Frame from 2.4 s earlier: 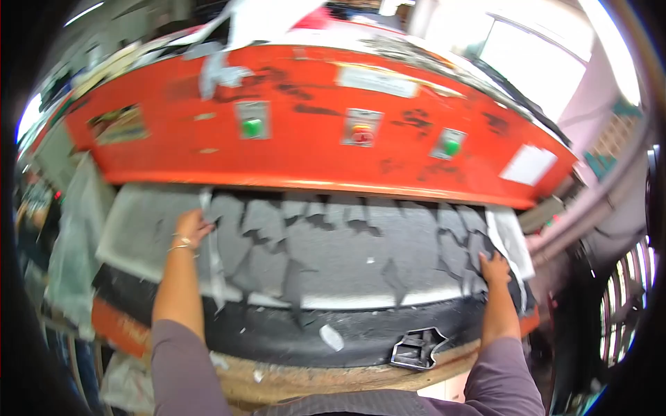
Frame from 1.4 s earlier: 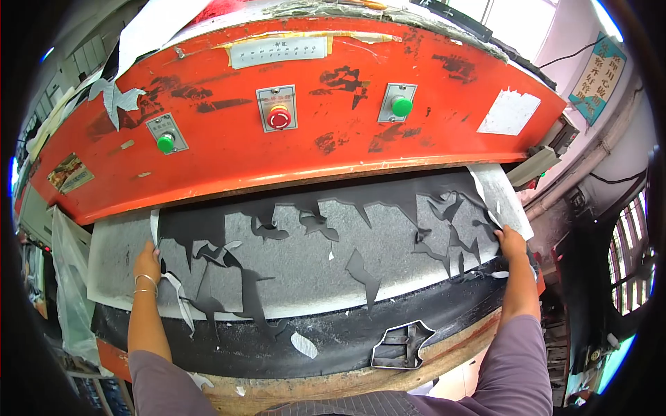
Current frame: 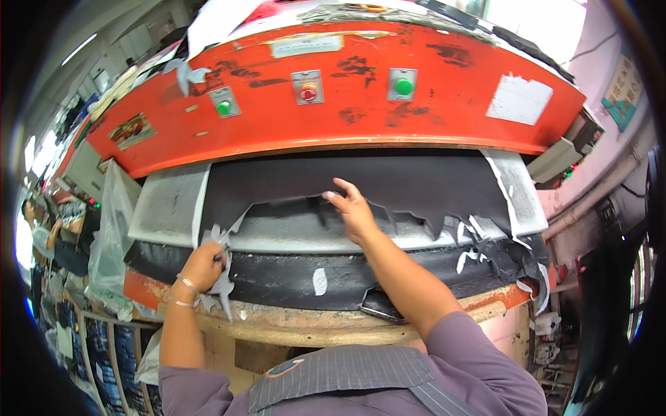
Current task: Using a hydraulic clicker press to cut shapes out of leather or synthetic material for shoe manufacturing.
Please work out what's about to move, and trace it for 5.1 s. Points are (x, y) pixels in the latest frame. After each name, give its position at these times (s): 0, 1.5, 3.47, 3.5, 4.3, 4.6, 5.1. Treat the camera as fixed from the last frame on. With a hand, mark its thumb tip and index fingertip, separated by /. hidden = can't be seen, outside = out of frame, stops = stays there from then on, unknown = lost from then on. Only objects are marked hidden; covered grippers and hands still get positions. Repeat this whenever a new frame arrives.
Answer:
steel cutting die: (381, 305) (381, 305) (219, 208) (220, 209) (225, 208) (220, 209) (222, 213)
black synthetic leather sheet: (354, 185) (334, 204) stops
sliding press table with white cutting board: (333, 229) (333, 229) (333, 229) (333, 229) (333, 229) (237, 239) (227, 247)
left hand: (215, 263)/(220, 262) (243, 302)/(229, 288) (212, 228)/(200, 205) (211, 228)/(201, 205) (210, 219)/(204, 195) (207, 217)/(203, 194) (216, 316)/(216, 317)
right hand: (326, 194)/(330, 181) (424, 266)/(428, 246) (226, 220)/(223, 199) (226, 218)/(227, 188) (228, 235)/(232, 214) (224, 232)/(229, 210) (265, 266)/(279, 233)

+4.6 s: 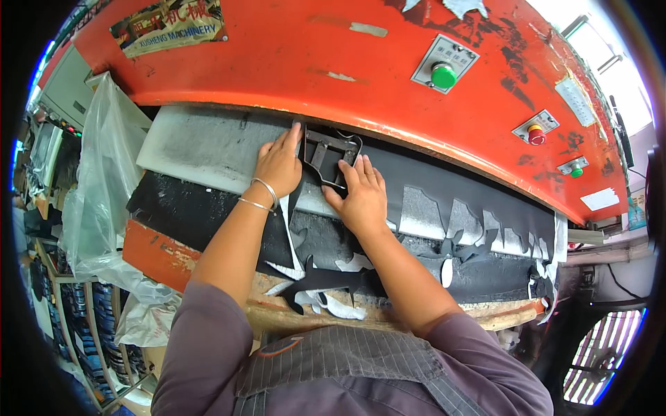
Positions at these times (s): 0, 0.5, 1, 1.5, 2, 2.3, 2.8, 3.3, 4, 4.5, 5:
steel cutting die: (329, 156) (332, 163) (336, 170) (335, 159) (331, 155) (329, 153) (330, 155) (325, 148) hidden hidden (322, 134)
sliding press table with white cutting board: (333, 198) (333, 201) (332, 208) (326, 194) (326, 194) (326, 194) (326, 194) (338, 190) (388, 247) (340, 234) (332, 197)
left hand: (292, 158)/(294, 123) (323, 314)/(317, 313) (328, 321)/(320, 320) (286, 205)/(289, 187) (301, 155)/(306, 124) (295, 166)/(300, 139) (300, 183)/(300, 155) (290, 173)/(285, 144) (449, 147)/(417, 159) (300, 315)/(292, 315) (314, 243)/(309, 225)
right hand: (327, 190)/(345, 160) (404, 250)/(427, 214) (367, 215)/(384, 171) (345, 203)/(359, 155) (329, 194)/(349, 167) (340, 195)/(358, 154) (338, 198)/(353, 160) (334, 195)/(363, 146) (600, 188)/(602, 194) (367, 245)/(382, 208) (296, 146)/(337, 126)

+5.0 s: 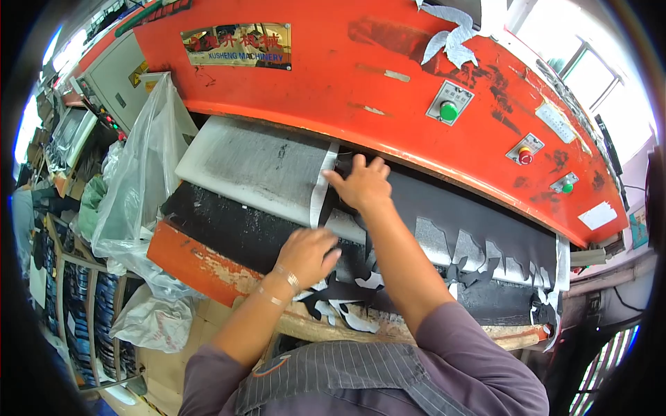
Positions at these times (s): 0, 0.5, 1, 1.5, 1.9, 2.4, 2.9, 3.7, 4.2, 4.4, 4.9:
steel cutting die: (349, 166) (363, 244) (404, 205) (396, 193) (366, 151) (361, 149) (354, 162) hidden hidden hidden hidden
sliding press table with white cutting board: (354, 218) (350, 218) (350, 218) (350, 218) (350, 218) (350, 218) (355, 226) (354, 232) (354, 232) (354, 232) (360, 224)
cut leather piece with grey backing: hidden (354, 249) (312, 288) (307, 284) (318, 284) stops
left hand: (337, 255)/(333, 241) (356, 267)/(355, 220) (306, 283)/(297, 261) (305, 295)/(294, 263) (324, 201)/(322, 177) (335, 166)/(330, 139) (339, 163)/(336, 143) (451, 224)/(443, 220) (468, 229)/(461, 230) (486, 183)/(475, 182) (406, 324)/(396, 322)
right hand: (327, 175)/(360, 160) (364, 263)/(360, 233) (397, 234)/(398, 224) (371, 229)/(395, 216) (378, 172)/(383, 164) (360, 177)/(378, 163) (410, 186)/(437, 164) (568, 184)/(571, 184) unknown

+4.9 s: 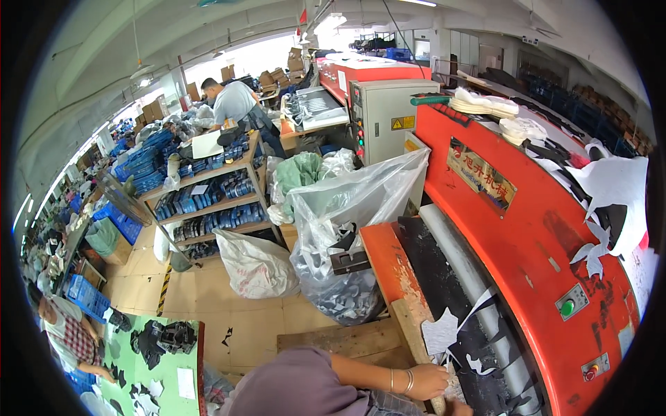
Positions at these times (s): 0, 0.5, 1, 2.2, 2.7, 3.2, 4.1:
steel cutting die: hidden hidden (492, 306) (386, 348) (456, 341) (463, 328) (468, 328)
sliding press table with white cutting board: (479, 317) (464, 314) (429, 337) stops
cut leather piece with grey backing: hidden hidden hidden hidden (379, 309) (382, 322) (382, 322)
left hand: (438, 396)/(433, 391) (399, 415)/(400, 410) (367, 386)/(381, 373) (385, 349)/(397, 341) (366, 304)/(377, 294) (439, 324)/(456, 314) (446, 331)/(468, 316)
right hand: (440, 414)/(459, 399) outside/(420, 411) (478, 309)/(508, 302) (385, 354)/(386, 353) (437, 373)/(443, 365) (444, 371)/(462, 354) (440, 372)/(479, 359)

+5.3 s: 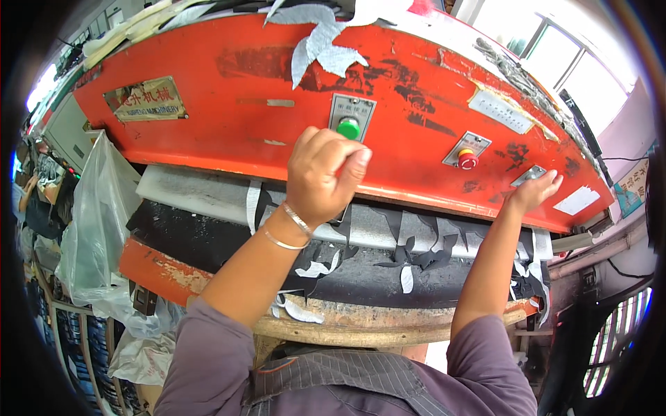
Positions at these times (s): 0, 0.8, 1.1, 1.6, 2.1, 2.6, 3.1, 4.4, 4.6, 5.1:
steel cutting die: (338, 213) (338, 213) (338, 213) (310, 143) (320, 153) (317, 126) (320, 118) hidden hidden (320, 140)
sliding press table with white cutting board: (333, 234) (329, 225) (322, 209) (318, 211) (318, 211) (318, 211) (318, 211) (318, 211) (331, 219) (317, 208)
cut leather piece with grey backing: hidden hidden hidden (315, 163) (300, 227) (301, 239) stops
left hand: (357, 149)/(354, 150) (326, 310)/(319, 305) (319, 295)/(315, 289) (304, 203)/(302, 176) (291, 225)/(284, 218) (293, 154)/(297, 138) (304, 143)/(302, 123) (344, 257)/(338, 258) (337, 300)/(335, 295) (330, 294)/(325, 293)
right hand: (551, 169)/(555, 172) (336, 319)/(342, 305) (330, 288)/(336, 268) (321, 167)/(334, 154) (348, 190)/(353, 178) (351, 157)/(342, 151) (332, 154)/(347, 134) (416, 254)/(426, 228) (342, 323)/(343, 290) (330, 254)/(342, 238)

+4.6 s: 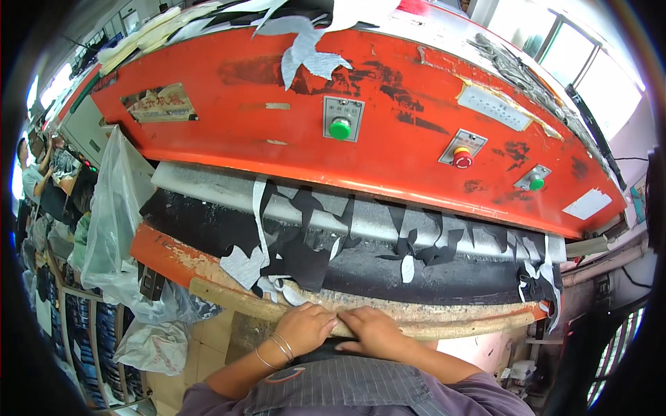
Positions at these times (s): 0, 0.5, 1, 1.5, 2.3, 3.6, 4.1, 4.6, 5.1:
steel cutting die: hidden (328, 164) (333, 145) (347, 214) (373, 166) hidden (382, 163) (374, 174) (389, 203)
sliding press table with white cutting board: (338, 234) (325, 224) (327, 218) (327, 218) (327, 218) (327, 218) (340, 208) (323, 205) (323, 205)
cut leather piece with grey backing: hidden hidden hidden (300, 231) (312, 205) stops
left hand: (335, 324)/(334, 319) (329, 318)/(325, 315) (316, 224)/(321, 207) (297, 251)/(299, 235) (346, 176)/(345, 148) (361, 264)/(354, 256) (357, 301)/(351, 282) (357, 212)/(362, 195) (366, 228)/(361, 226)
right hand: (339, 346)/(342, 315) (331, 282)/(345, 264) (327, 155)/(346, 150) (354, 249)/(352, 225) (374, 201)/(389, 178) (383, 278)/(387, 247) (366, 304)/(368, 291) (367, 172)/(380, 162) (393, 227)/(392, 207)

